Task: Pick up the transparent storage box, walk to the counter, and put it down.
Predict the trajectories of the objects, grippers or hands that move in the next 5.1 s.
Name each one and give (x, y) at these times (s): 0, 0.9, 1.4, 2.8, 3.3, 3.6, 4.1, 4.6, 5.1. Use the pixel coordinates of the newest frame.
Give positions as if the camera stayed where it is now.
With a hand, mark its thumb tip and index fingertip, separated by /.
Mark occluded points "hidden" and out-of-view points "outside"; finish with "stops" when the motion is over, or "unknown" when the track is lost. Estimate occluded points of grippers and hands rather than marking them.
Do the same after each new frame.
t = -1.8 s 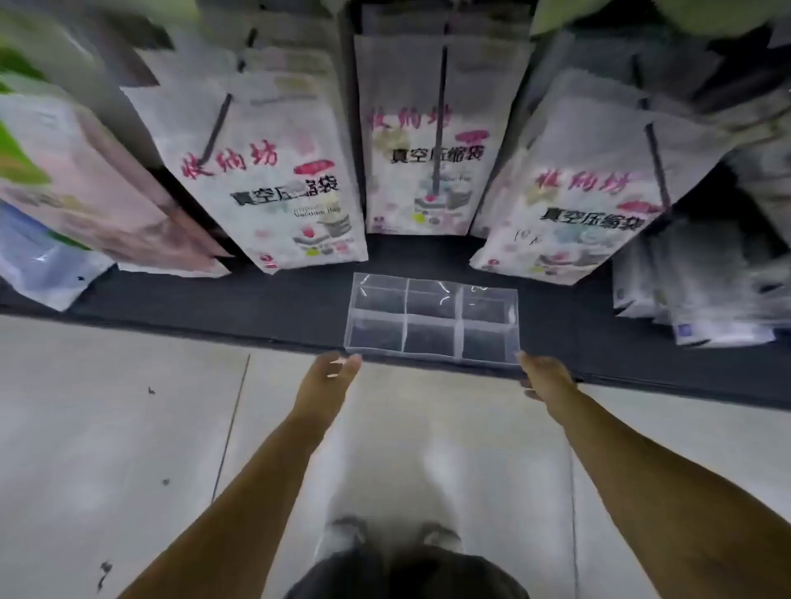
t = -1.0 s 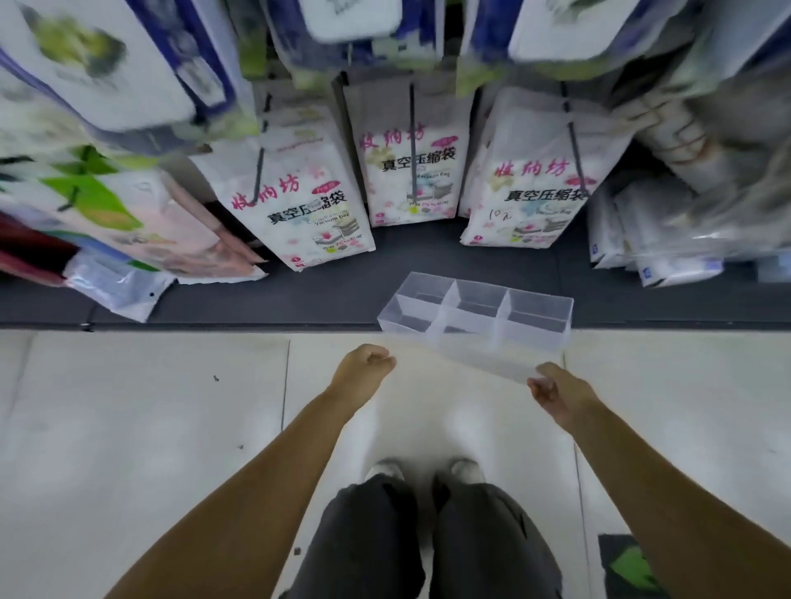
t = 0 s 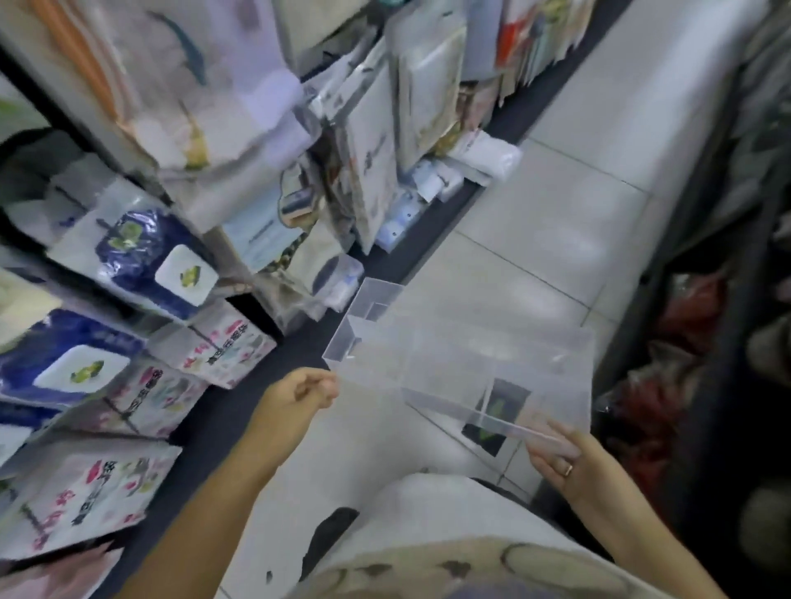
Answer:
clear six-compartment storage box: (460, 368) (668, 108) outside outside outside outside outside outside outside
left hand: (329, 384)/(338, 381) (537, 93)/(540, 97) (644, 17)/(647, 22) outside outside outside outside outside outside
right hand: (560, 425)/(539, 422) (691, 180)/(684, 185) (761, 64)/(755, 70) outside outside outside outside outside outside

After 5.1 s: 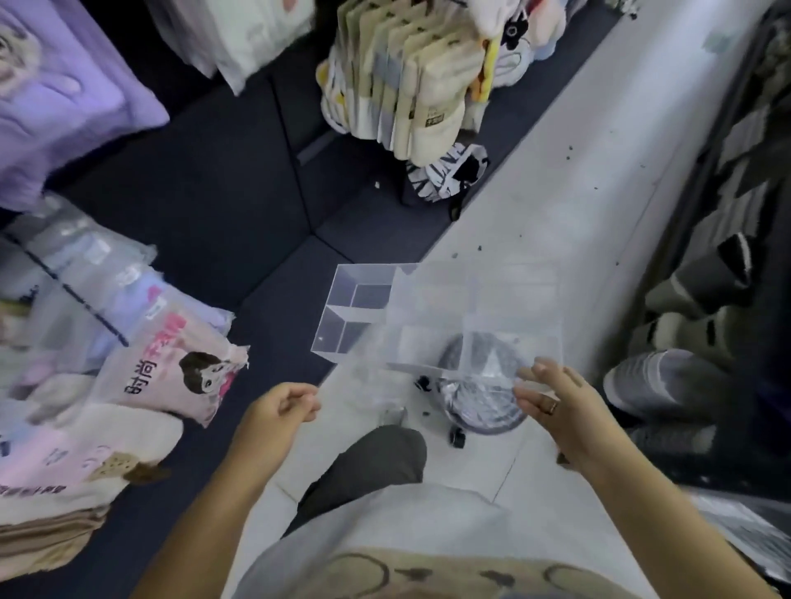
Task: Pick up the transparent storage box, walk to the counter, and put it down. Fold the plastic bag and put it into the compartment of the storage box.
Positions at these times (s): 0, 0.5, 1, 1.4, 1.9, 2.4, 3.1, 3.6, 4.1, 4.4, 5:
clear six-compartment storage box: (439, 324) (409, 203) (344, 246) (327, 257) (311, 258) stops
translucent plastic bag with handles: hidden hidden hidden hidden hidden hidden (377, 290) (372, 296) (374, 308) (385, 303) (390, 305)
left hand: (307, 398)/(319, 393) (314, 286)/(323, 278) (340, 307)/(338, 315) (359, 301)/(343, 308) (365, 316)/(342, 313) (365, 317)/(343, 314) (368, 312)/(369, 309) (358, 305)/(359, 304) (359, 322)/(359, 328) (388, 295)/(382, 297) (368, 310)/(349, 316)
right hand: (533, 367)/(528, 363) (487, 220)/(490, 225) (374, 230)/(378, 234) (359, 241)/(359, 244) (348, 240)/(348, 242) (365, 305)/(369, 308) (369, 260)/(362, 269) (386, 256)/(385, 250) (386, 296)/(382, 293) (391, 297)/(388, 294) (393, 262)/(394, 268)

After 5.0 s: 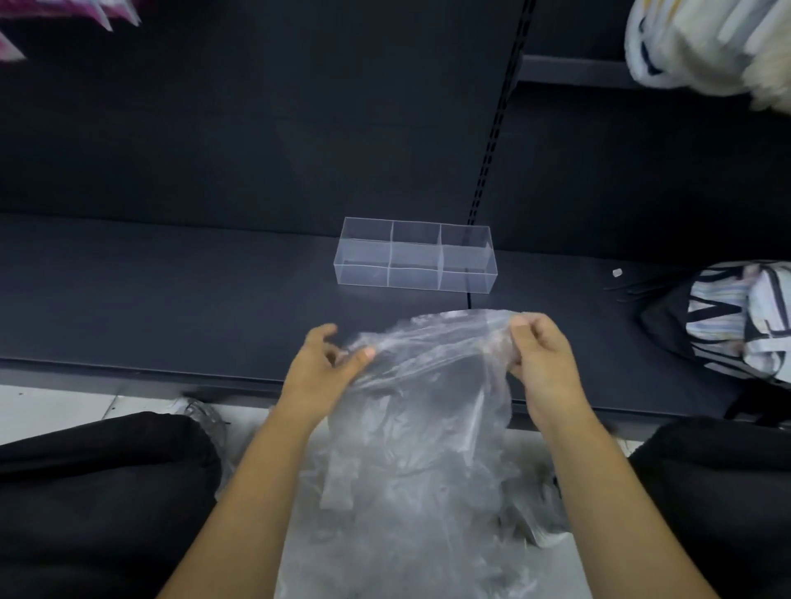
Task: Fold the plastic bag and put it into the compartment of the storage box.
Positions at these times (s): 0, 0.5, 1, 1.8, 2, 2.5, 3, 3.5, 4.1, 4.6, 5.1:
translucent plastic bag with handles: (423, 389) (415, 383) (381, 385) (385, 341) (381, 335) (380, 339) (399, 352) (415, 346) (399, 346) (401, 355) (394, 345)
left hand: (375, 347)/(345, 330) (370, 301)/(375, 317) (319, 309)/(328, 334) (320, 295)/(325, 312) (309, 305)/(321, 325) (342, 377)/(343, 375) (331, 377)/(325, 382) (365, 337)/(353, 307) (368, 365)/(360, 345) (372, 413)/(359, 374) (361, 370)/(363, 373)
right hand: (513, 322)/(502, 330) (517, 327)/(484, 333) (471, 366)/(472, 359) (507, 302)/(504, 305) (473, 385)/(473, 404) (456, 375)/(454, 390) (517, 386)/(520, 397) (360, 329)/(373, 307) (378, 365)/(389, 339) (466, 370)/(488, 363) (421, 391)/(420, 388)

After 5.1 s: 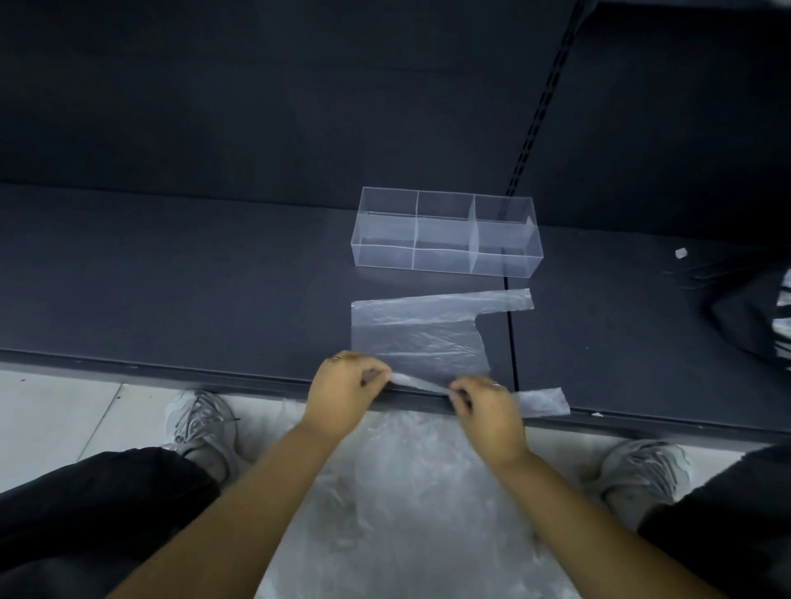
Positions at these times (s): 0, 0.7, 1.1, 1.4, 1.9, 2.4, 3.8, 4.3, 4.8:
translucent plastic bag with handles: (424, 343) (420, 334) (418, 336) (421, 338) (436, 332) (420, 337) (427, 348) (435, 344) (425, 342)
left hand: (386, 374)/(388, 377) (359, 332)/(359, 340) (348, 328)/(348, 341) (381, 334)/(379, 312) (393, 351)/(374, 311) (401, 351)/(366, 307) (414, 388)/(422, 382) (402, 358)/(406, 359) (348, 328)/(347, 341)
right hand: (454, 396)/(453, 391) (501, 329)/(508, 331) (518, 314)/(517, 308) (521, 312)/(515, 309) (381, 323)/(391, 299) (485, 318)/(501, 297) (450, 396)/(450, 371) (472, 359)/(469, 362) (481, 333)/(476, 342)

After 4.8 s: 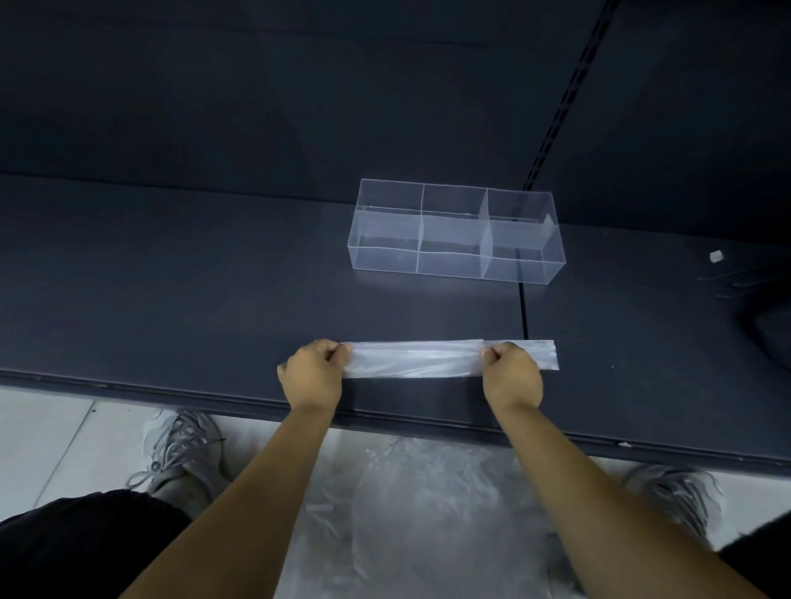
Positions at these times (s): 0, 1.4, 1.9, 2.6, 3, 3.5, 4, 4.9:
translucent plastic bag with handles: (430, 358) (442, 358) (455, 366) (432, 368) (425, 372) (426, 375) (429, 369) (437, 376)
left hand: (343, 342)/(342, 356) (405, 393)/(385, 347) (408, 384)/(387, 335) (456, 370)/(480, 370) (418, 341)/(429, 345) (391, 368)/(394, 368) (443, 411)/(448, 421) (449, 410)/(442, 382)
right hand: (494, 348)/(487, 356) (547, 354)/(548, 349) (558, 385)/(560, 378) (500, 415)/(468, 367) (466, 406)/(466, 397) (466, 406)/(472, 401) (471, 403)/(474, 394) (469, 417)/(476, 406)

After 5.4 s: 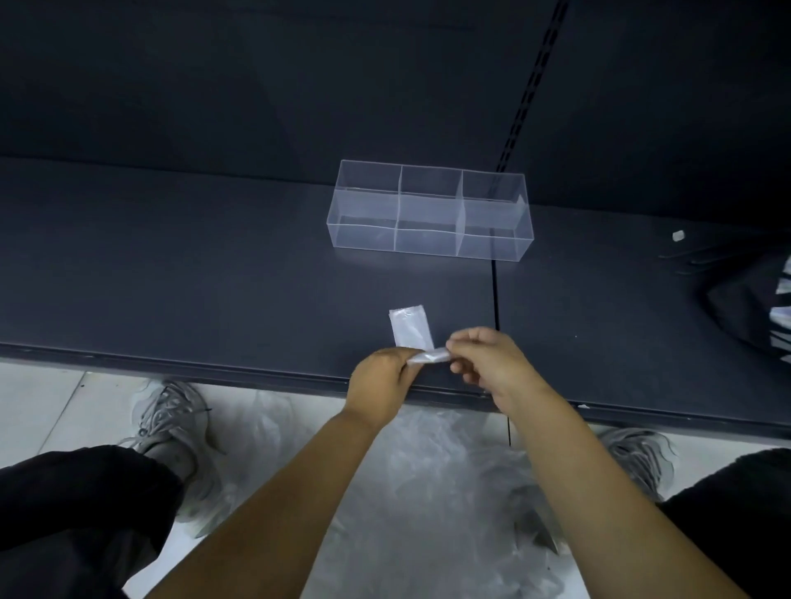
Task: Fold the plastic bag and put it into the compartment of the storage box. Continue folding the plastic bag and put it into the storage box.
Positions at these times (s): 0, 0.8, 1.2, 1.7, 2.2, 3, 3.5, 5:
translucent plastic bag with handles: (414, 335) (414, 328) (413, 327) (438, 295) (491, 193) (501, 203) (498, 211) (496, 212)
left hand: (419, 355)/(420, 351) (402, 328)/(409, 314) (413, 345)/(393, 304) (402, 325)/(383, 303) (407, 324)/(384, 296) (404, 323)/(382, 298) (403, 322)/(382, 298) (399, 329)/(383, 297)
right hand: (448, 343)/(450, 338) (427, 334)/(429, 330) (422, 337)/(434, 341) (451, 300)/(464, 284) (509, 193)/(504, 184) (505, 192)/(516, 177) (501, 192)/(510, 202) (460, 402)/(464, 425)

